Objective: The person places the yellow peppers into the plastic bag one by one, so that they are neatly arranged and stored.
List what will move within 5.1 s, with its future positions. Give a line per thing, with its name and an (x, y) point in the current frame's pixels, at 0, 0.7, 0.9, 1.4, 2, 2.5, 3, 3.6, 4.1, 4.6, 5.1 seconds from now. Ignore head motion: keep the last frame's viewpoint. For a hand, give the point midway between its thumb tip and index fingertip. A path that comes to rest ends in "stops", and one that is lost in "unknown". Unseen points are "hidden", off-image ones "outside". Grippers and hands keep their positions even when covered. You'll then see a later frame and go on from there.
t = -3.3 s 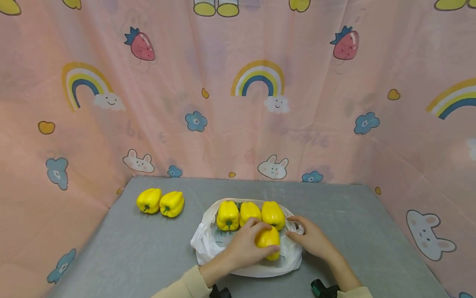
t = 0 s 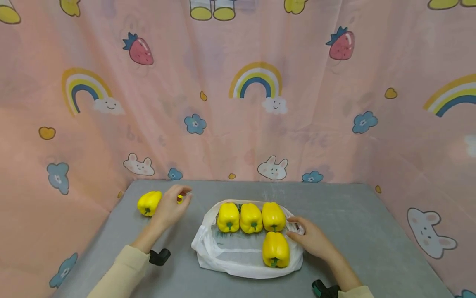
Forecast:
yellow bell pepper: (173, 204) (173, 204) (173, 204) (173, 206) (178, 207) (179, 208) (178, 209) (185, 208) (192, 208) (198, 207) (210, 210)
left hand: (199, 193) (184, 190) (182, 191) (181, 195) (191, 200) (192, 201) (191, 203) (196, 202) (203, 201) (210, 201) (221, 205)

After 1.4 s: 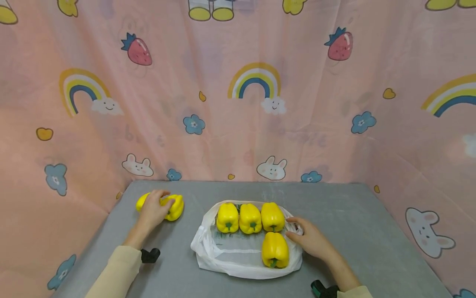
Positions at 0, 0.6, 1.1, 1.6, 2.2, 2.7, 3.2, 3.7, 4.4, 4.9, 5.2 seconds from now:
yellow bell pepper: (172, 207) (177, 208) (178, 209) (177, 209) (184, 209) (191, 208) (197, 208) (209, 211) (225, 221) (234, 230) (238, 235)
left hand: (180, 196) (190, 200) (191, 202) (190, 203) (195, 203) (202, 202) (209, 202) (220, 206) (237, 216) (246, 224) (250, 228)

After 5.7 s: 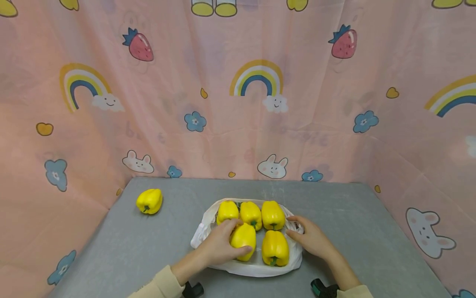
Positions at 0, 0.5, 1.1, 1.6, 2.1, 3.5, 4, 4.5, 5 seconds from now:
left hand: (254, 233) (258, 235) (259, 234) (258, 233) (253, 231) (202, 201) (183, 193) (168, 189) (159, 188)

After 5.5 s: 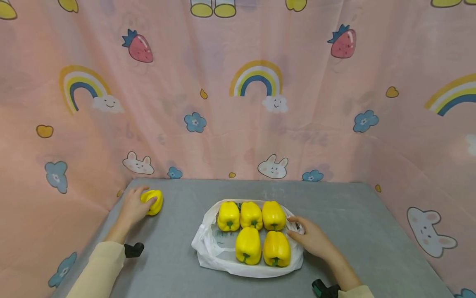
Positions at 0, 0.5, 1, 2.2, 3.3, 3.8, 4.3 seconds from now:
yellow bell pepper: (151, 202) (153, 203) (160, 204) (186, 207) (206, 217) (218, 235) (221, 243)
left hand: (160, 192) (165, 195) (173, 196) (199, 201) (220, 213) (231, 228) (234, 234)

